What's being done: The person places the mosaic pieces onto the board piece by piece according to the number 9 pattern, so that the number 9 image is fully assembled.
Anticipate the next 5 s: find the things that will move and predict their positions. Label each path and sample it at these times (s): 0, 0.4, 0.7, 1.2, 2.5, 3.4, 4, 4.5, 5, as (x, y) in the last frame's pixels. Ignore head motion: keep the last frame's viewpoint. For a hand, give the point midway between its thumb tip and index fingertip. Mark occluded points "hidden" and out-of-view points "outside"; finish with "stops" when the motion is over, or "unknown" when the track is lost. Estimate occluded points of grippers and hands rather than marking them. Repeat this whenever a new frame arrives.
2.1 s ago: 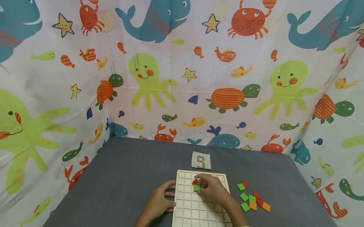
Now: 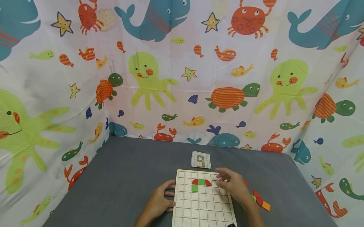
green square tile: (241, 186) (241, 186) (241, 186) (241, 186) (239, 184) (231, 181) (219, 183) (214, 186) (211, 188)
right hand: (216, 175) (225, 174) (232, 174) (240, 177) (241, 181) (233, 177) (220, 180) (215, 182) (212, 184)

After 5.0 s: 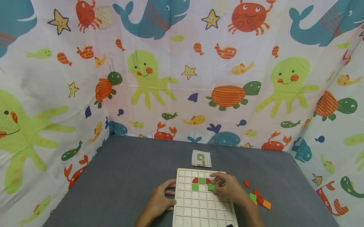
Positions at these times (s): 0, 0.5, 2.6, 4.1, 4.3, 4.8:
red quarter-circle tile: (247, 183) (247, 183) hidden (247, 183) (247, 182) (239, 180)
right hand: (212, 183) (212, 183) (237, 175) (248, 179) (247, 179) (239, 177)

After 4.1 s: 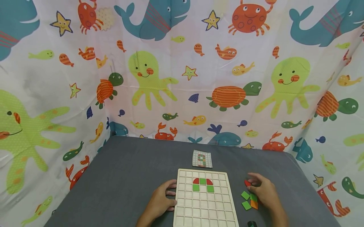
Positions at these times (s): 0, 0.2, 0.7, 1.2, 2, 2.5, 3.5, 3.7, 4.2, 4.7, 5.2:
red quarter-circle tile: (248, 183) (247, 183) (239, 181) (228, 180) (212, 184) (205, 188) (197, 194) stops
right hand: (248, 179) (247, 179) (240, 177) (228, 176) (212, 180) (204, 185) (196, 191) (196, 190) (197, 189) (203, 186) (218, 184)

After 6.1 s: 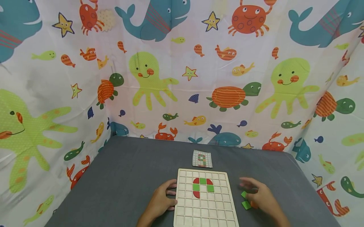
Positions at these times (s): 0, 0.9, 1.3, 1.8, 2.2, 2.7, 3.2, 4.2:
green square tile: (245, 194) (243, 193) (242, 192) (236, 189) (230, 186) (222, 187) (215, 189) (205, 193)
right hand: (243, 186) (244, 188) (243, 188) (237, 186) (231, 184) (223, 183) (217, 185) (205, 189)

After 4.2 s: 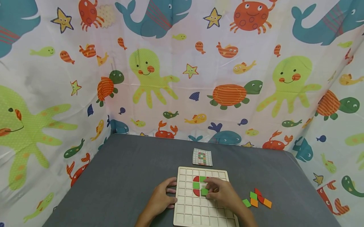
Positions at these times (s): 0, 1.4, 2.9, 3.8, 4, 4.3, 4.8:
right hand: (205, 188) (211, 187) (253, 191) (267, 200) (268, 200) (268, 200) (268, 197)

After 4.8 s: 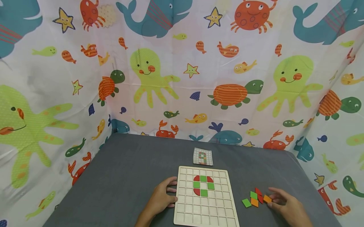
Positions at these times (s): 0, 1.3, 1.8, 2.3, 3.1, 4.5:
orange square tile: (267, 199) (232, 191) (220, 190) (215, 191) (212, 193) (212, 193)
right hand: (268, 197) (232, 186) (221, 186) (216, 187) (213, 188) (236, 182)

